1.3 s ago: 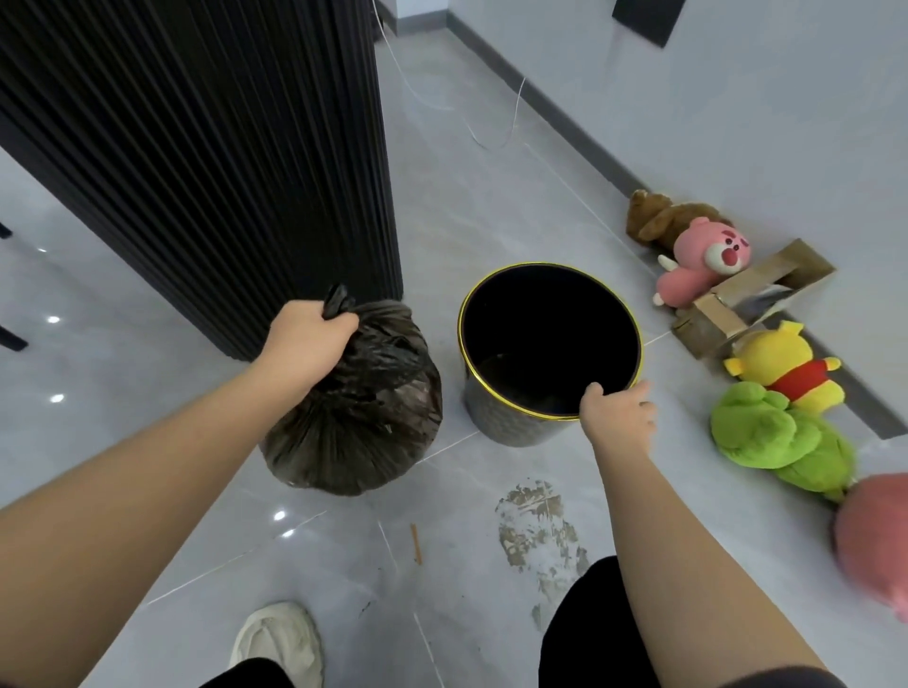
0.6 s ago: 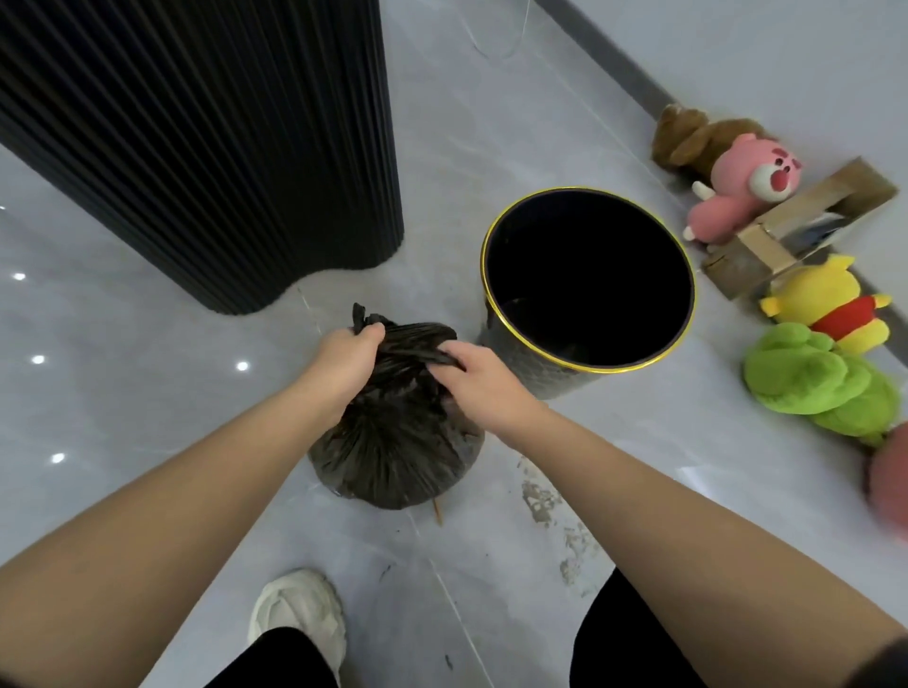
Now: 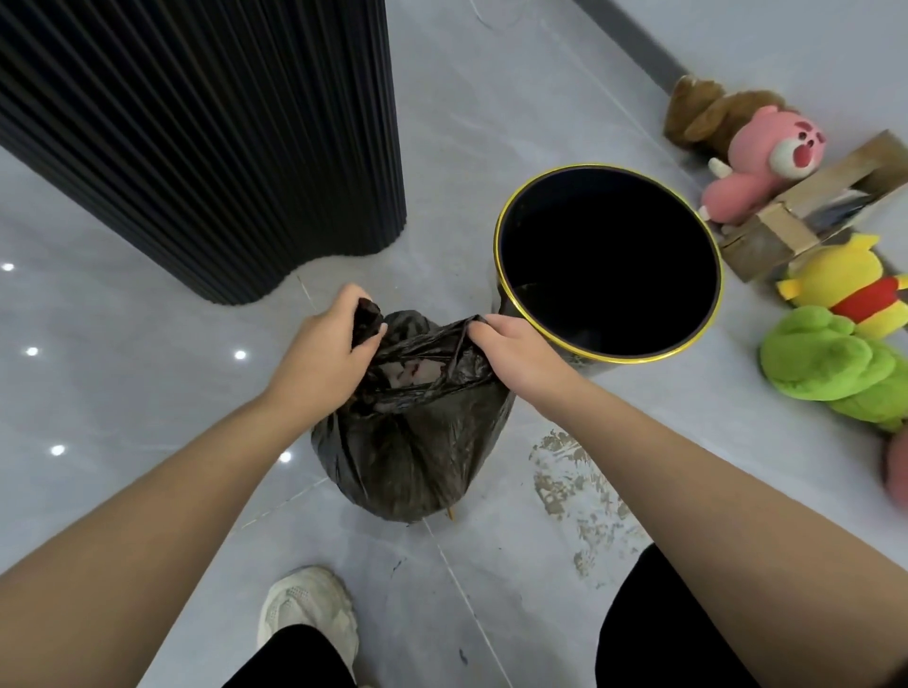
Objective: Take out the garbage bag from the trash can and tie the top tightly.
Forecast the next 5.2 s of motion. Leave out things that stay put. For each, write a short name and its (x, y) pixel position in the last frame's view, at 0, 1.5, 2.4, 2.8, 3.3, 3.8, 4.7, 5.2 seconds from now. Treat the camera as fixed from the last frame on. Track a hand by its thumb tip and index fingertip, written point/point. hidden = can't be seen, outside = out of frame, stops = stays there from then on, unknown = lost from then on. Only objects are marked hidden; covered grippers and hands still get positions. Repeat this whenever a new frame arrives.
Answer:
black garbage bag: (411, 423) (414, 425) (407, 411) (431, 416) (419, 411) (439, 407) (409, 432) (417, 406)
left hand: (386, 324)/(371, 325) (416, 342)/(419, 352) (391, 307)/(391, 333) (429, 398)/(425, 350) (383, 358)/(390, 379) (431, 368)/(395, 314) (387, 319)/(388, 349) (383, 405)/(365, 399)
right hand: (463, 316)/(469, 346) (463, 306)/(465, 317) (413, 339)/(402, 330) (434, 358)/(440, 371) (439, 335)/(417, 342) (464, 317)/(453, 326) (412, 397)/(426, 391) (446, 335)/(445, 340)

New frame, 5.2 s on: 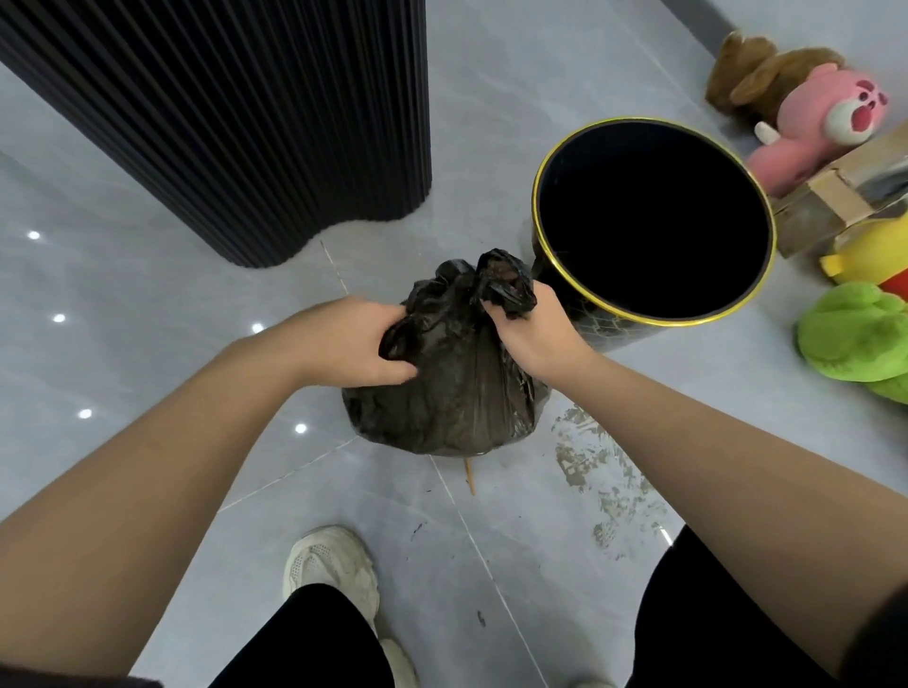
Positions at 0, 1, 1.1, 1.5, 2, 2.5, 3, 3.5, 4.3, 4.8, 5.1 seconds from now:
black garbage bag: (448, 366) (445, 369) (448, 371) (468, 462) (433, 414) (474, 412) (466, 409) (465, 409) (453, 407) (438, 373) (442, 397)
left hand: (414, 363)/(396, 357) (399, 291)/(407, 292) (398, 284)/(411, 284) (420, 303)/(433, 304) (395, 308)/(407, 315) (446, 339)/(448, 336) (418, 319)/(434, 268) (417, 332)/(412, 354) (416, 338)/(408, 364) (428, 310)/(396, 344) (426, 331)/(407, 354)
right hand: (479, 294)/(479, 300) (446, 311)/(428, 296) (447, 312)/(430, 300) (401, 404)/(393, 388) (411, 358)/(410, 361) (460, 354)/(473, 349) (442, 346)/(466, 362) (441, 355)/(445, 350) (433, 355)/(439, 346) (426, 345)/(441, 324) (430, 365)/(451, 355)

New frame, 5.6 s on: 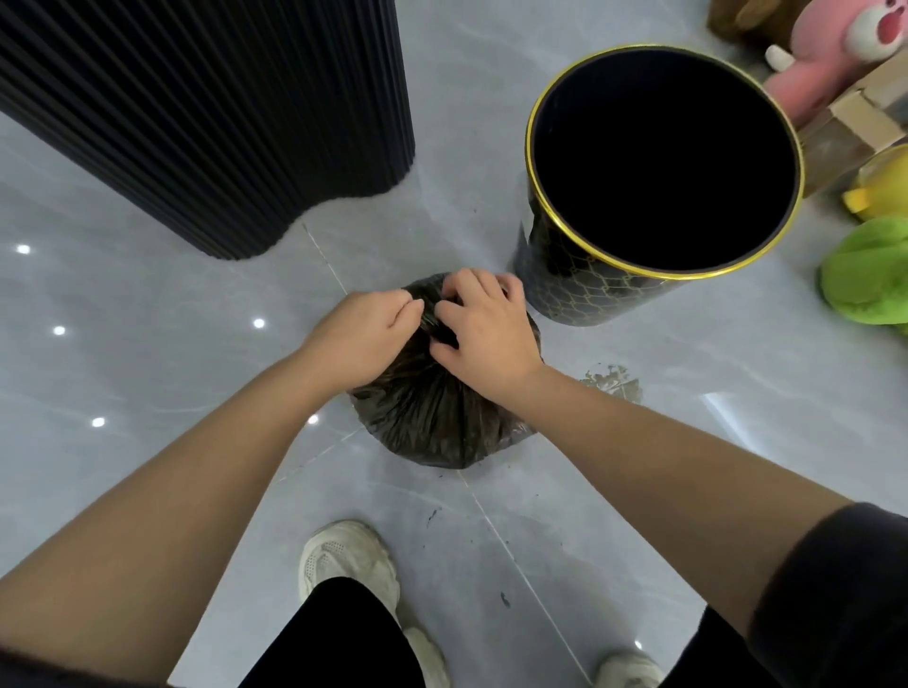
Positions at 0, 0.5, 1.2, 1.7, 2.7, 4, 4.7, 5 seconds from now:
black garbage bag: (437, 380) (457, 401) (447, 372) (429, 371) (440, 388) (438, 390) (439, 391) (428, 393)
left hand: (420, 299)/(393, 332) (412, 299)/(369, 331) (411, 307)/(412, 328) (402, 292)/(372, 328) (406, 276)/(384, 315) (407, 281)/(385, 320) (409, 287)/(387, 326) (403, 289)/(382, 330)
right hand: (437, 340)/(449, 327) (427, 323)/(409, 302) (415, 332)/(437, 310) (423, 333)/(447, 325) (409, 323)/(448, 321) (418, 315)/(431, 305) (426, 321)/(451, 324) (414, 320)/(427, 321)

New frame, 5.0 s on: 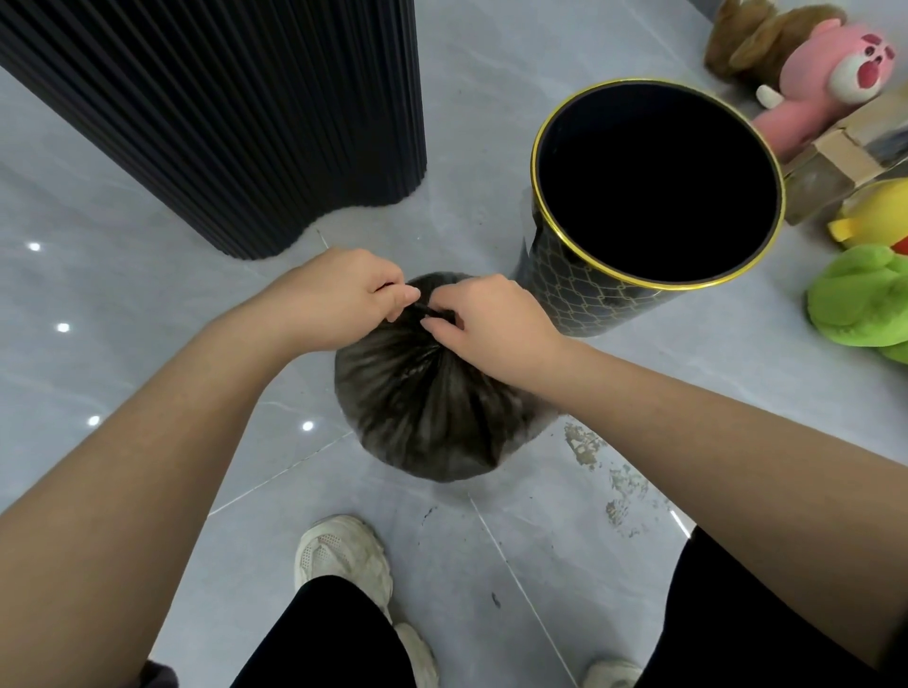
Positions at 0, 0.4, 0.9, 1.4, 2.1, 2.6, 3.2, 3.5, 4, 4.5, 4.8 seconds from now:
black garbage bag: (433, 383) (435, 369) (432, 368) (422, 379) (437, 378) (428, 386) (420, 344) (435, 384) (426, 330) (439, 331) (431, 344)
left hand: (414, 284)/(393, 321) (420, 296)/(401, 334) (411, 288)/(372, 319) (411, 284)/(374, 317) (402, 286)/(362, 318) (387, 283)/(370, 296) (372, 287)/(360, 312) (369, 282)/(362, 311) (395, 342)/(386, 366) (427, 361)/(411, 376) (402, 339)/(400, 362)
right hand: (422, 314)/(434, 317) (426, 321)/(442, 313) (430, 312)/(440, 307) (433, 312)/(451, 319) (427, 315)/(440, 320) (418, 325)/(430, 322) (420, 315)/(428, 320) (419, 313)/(420, 320) (439, 286)/(430, 295) (445, 296)/(432, 301) (440, 308)/(429, 319)

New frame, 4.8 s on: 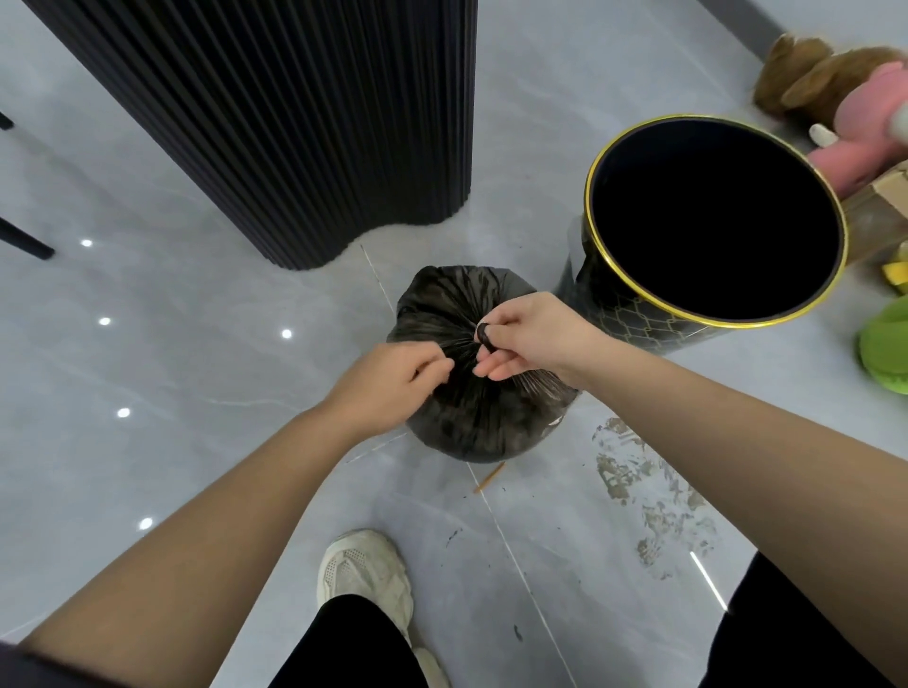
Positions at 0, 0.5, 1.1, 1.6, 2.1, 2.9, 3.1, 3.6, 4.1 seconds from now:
black garbage bag: (475, 366) (469, 409) (460, 403) (488, 370) (477, 363) (470, 350) (482, 360) (472, 358) (488, 366)
left hand: (447, 359)/(443, 381) (460, 307)/(471, 311) (479, 322)/(475, 341) (470, 306)/(473, 302) (436, 295)/(475, 292) (461, 299)/(454, 307) (472, 288)/(472, 292) (458, 297)/(457, 309) (477, 296)/(470, 307)
right hand: (487, 331)/(475, 341) (509, 377)/(491, 392) (489, 380)/(477, 382) (500, 317)/(490, 314) (486, 316)/(467, 306) (484, 313)/(475, 302) (493, 304)/(484, 298) (487, 311)/(478, 303) (497, 302)/(490, 299)

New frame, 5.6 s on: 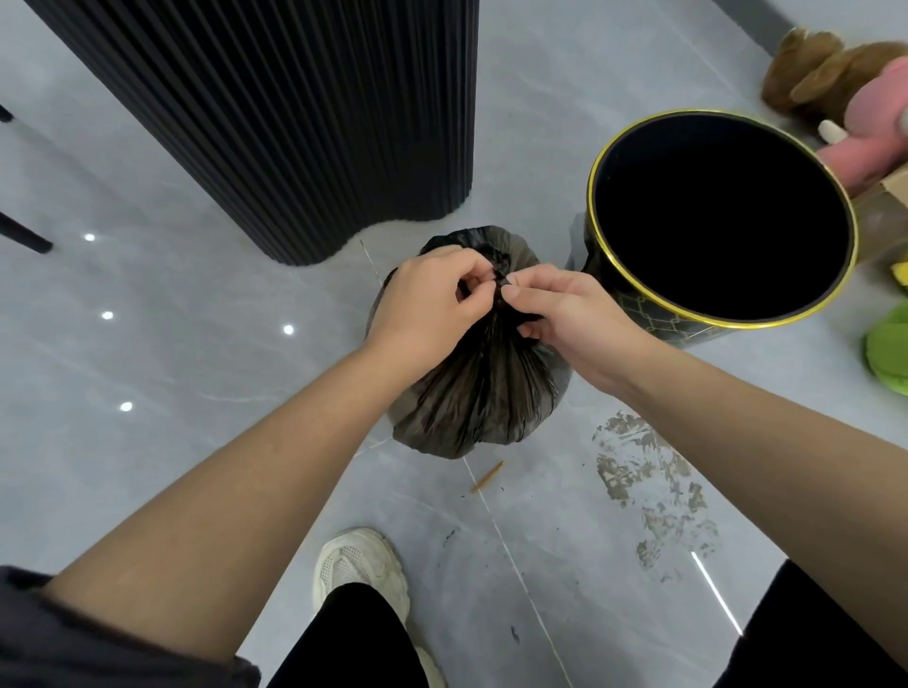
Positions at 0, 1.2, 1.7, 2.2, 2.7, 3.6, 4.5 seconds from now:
black garbage bag: (475, 348) (472, 349) (470, 349) (462, 349) (460, 364) (474, 368) hidden
left hand: (489, 284)/(491, 286) (481, 299)/(488, 298) (476, 308)/(484, 306) (461, 311)/(467, 310) (466, 307)/(473, 306) (436, 340)/(437, 325) unknown
right hand: (502, 290)/(495, 292) (496, 296)/(491, 301) (489, 311)/(486, 315) (475, 321)/(470, 296) (472, 333)/(482, 295) (474, 323)/(482, 323) unknown

